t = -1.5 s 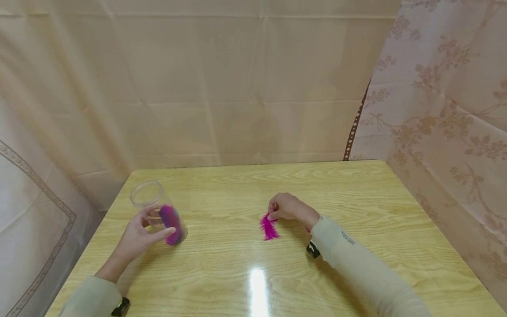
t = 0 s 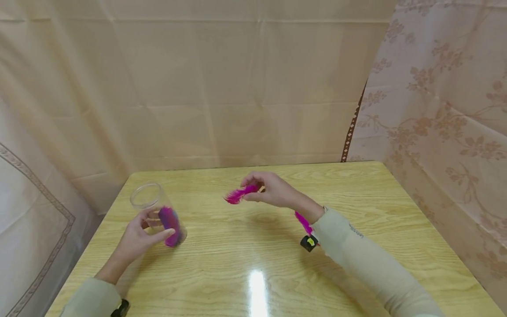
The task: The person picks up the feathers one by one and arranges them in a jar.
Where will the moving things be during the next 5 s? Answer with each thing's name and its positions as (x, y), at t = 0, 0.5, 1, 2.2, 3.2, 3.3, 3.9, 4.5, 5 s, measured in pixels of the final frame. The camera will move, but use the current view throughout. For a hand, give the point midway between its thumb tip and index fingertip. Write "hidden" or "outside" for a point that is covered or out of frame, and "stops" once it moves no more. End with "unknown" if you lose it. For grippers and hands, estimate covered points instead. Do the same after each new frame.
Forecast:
fluffy magenta feather: (242, 193) (233, 194) (228, 190) (204, 172) (178, 171) (170, 171) (142, 175) (144, 182) (147, 187)
right hand: (244, 194) (238, 195) (231, 195) (200, 172) (171, 174) (164, 175) (140, 178) (141, 186) (146, 195)

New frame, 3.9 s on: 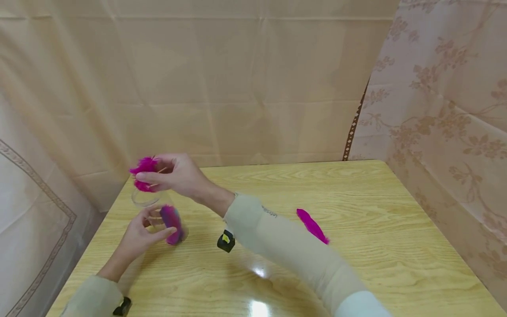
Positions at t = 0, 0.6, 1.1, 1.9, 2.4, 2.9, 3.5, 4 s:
fluffy magenta feather: (144, 173) (145, 180) (149, 185) (148, 185) (147, 185) (161, 219) stops
right hand: (142, 176) (142, 183) (147, 192) (145, 192) (142, 188) (152, 182) (214, 184) (290, 205)

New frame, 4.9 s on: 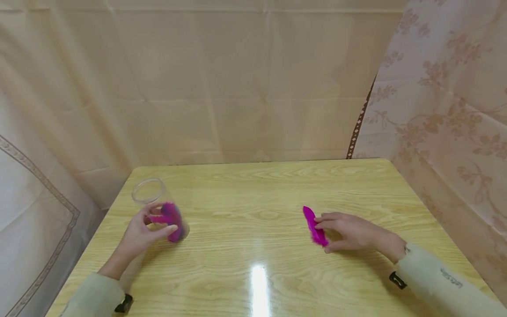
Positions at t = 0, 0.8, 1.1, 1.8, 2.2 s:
broad magenta feather: (314, 226) (311, 224) (311, 226) (301, 212) (283, 207)
right hand: (321, 237) (315, 232) (314, 232) (301, 217) (282, 210)

